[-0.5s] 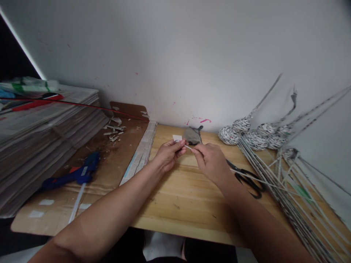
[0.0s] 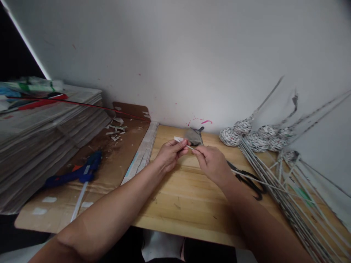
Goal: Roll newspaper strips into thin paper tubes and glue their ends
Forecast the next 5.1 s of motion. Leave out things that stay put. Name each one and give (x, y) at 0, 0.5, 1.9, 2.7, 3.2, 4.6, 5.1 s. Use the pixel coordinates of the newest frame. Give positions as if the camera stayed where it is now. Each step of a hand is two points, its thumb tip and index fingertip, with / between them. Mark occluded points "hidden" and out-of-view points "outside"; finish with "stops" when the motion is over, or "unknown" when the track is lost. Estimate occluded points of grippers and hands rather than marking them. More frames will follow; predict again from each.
thin rolled newspaper tube: (234, 172) (249, 180) (66, 233) outside outside outside outside
blue hot glue gun: (85, 170) (85, 170) (85, 170) (91, 161) (103, 153) (139, 205) (140, 208)
left hand: (187, 141)/(186, 141) (189, 139)/(189, 140) (43, 250)/(57, 239) outside outside outside/(20, 261) outside
right hand: (194, 151)/(194, 155) (200, 152)/(197, 158) (27, 245)/(34, 248) (39, 180)/(55, 178) (76, 180)/(82, 176) outside/(93, 260) outside

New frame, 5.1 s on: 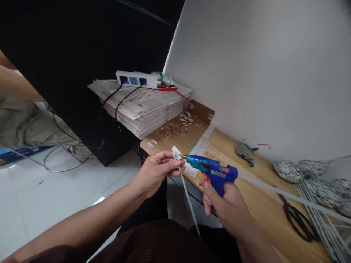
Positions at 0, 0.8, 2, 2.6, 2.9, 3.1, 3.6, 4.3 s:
thin rolled newspaper tube: (188, 196) (186, 195) (183, 195) (181, 195) (181, 195) (180, 195) (176, 194) (161, 191)
blue hot glue gun: (216, 172) (215, 173) (212, 177) (212, 177) (211, 176) (211, 177) (205, 175) (183, 136)
left hand: (181, 162)/(177, 159) (181, 163)/(179, 159) (179, 162)/(177, 159) (177, 163)/(176, 159) (177, 163)/(175, 159) (176, 163)/(174, 159) (173, 161)/(171, 158) (154, 158)/(152, 155)
right hand: (201, 181)/(199, 185) (201, 180)/(200, 195) (201, 184)/(198, 175) (199, 185)/(197, 185) (201, 186)/(198, 179) (200, 185)/(197, 177) (195, 182)/(196, 180) (183, 136)/(181, 141)

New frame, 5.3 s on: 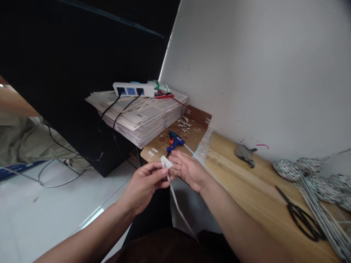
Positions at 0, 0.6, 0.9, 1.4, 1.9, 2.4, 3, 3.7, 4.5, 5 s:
thin rolled newspaper tube: (178, 206) (218, 219) (228, 237) (219, 223) (220, 214) (228, 225) (230, 230) (218, 215) (214, 223) (216, 222)
left hand: (169, 169)/(167, 168) (200, 183)/(196, 179) (203, 189)/(198, 184) (198, 186)/(193, 183) (195, 184)/(192, 182) (194, 191)/(190, 186) (191, 193)/(191, 189) (185, 181)/(183, 179) (183, 183)/(181, 184) (184, 185)/(186, 186)
right hand: (178, 151)/(172, 153) (201, 199)/(201, 204) (205, 202)/(206, 211) (201, 203)/(202, 203) (203, 200)/(200, 207) (201, 198)/(198, 209) (199, 197)/(199, 212) (199, 198)/(197, 202) (194, 196)/(191, 209) (195, 198)/(196, 213)

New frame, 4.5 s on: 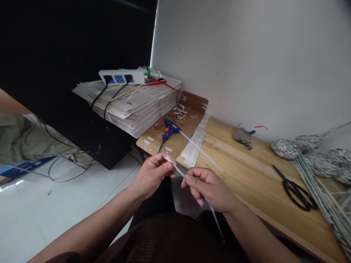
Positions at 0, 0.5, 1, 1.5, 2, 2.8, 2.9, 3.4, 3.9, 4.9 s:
thin rolled newspaper tube: (204, 197) (206, 197) (202, 201) (203, 192) (202, 189) (207, 201) (206, 206) (206, 228) (207, 220) (207, 198)
left hand: (174, 163)/(173, 165) (175, 166)/(177, 166) (174, 171)/(174, 170) (171, 153)/(170, 154) (173, 152)/(173, 152) (171, 148)/(173, 147) (172, 152)/(172, 151) (168, 174)/(174, 169) (175, 168)/(177, 166) (183, 157)/(183, 159)
right hand: (185, 175)/(184, 187) (187, 177)/(188, 190) (185, 180)/(184, 198) (189, 172)/(182, 189) (191, 170)/(185, 189) (194, 178)/(188, 196) (194, 182)/(189, 202) (196, 206)/(193, 232) (198, 206)/(191, 222) (204, 192)/(199, 209)

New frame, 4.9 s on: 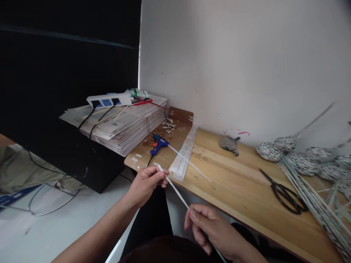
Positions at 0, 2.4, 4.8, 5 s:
thin rolled newspaper tube: (192, 213) (235, 201) (329, 214) hidden
left hand: (165, 172)/(167, 174) (145, 145)/(146, 140) (226, 126)/(224, 126) (237, 130)/(231, 141)
right hand: (189, 207)/(187, 227) (242, 215)/(231, 219) (298, 178)/(301, 175) (269, 177)/(266, 179)

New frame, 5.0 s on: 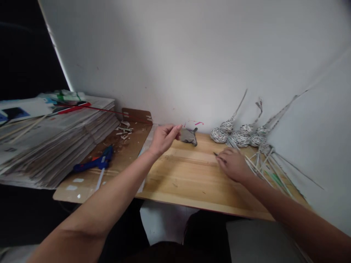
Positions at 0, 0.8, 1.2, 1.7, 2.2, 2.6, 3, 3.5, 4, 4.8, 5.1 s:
flat newspaper strip: hidden hidden hidden hidden hidden (145, 152) (171, 150) (179, 171) (179, 186) (182, 184) (178, 182)
left hand: (182, 124)/(180, 135) (131, 178)/(137, 171) (129, 185)/(136, 173) (133, 185)/(138, 173) (134, 181)/(137, 174) (133, 169)/(134, 168) (170, 176)/(176, 173) (177, 205)/(184, 206) (179, 214)/(179, 218) (172, 232)/(170, 234) (160, 223)/(161, 226)
right hand: (218, 158)/(218, 160) (188, 142)/(192, 133) (191, 140)/(195, 144) (195, 138)/(199, 131) (179, 149)/(177, 150) (178, 149)/(176, 151) (174, 151)/(166, 165) (179, 150)/(174, 152) (176, 153)/(176, 155) (185, 139)/(184, 145) (184, 139)/(184, 146)

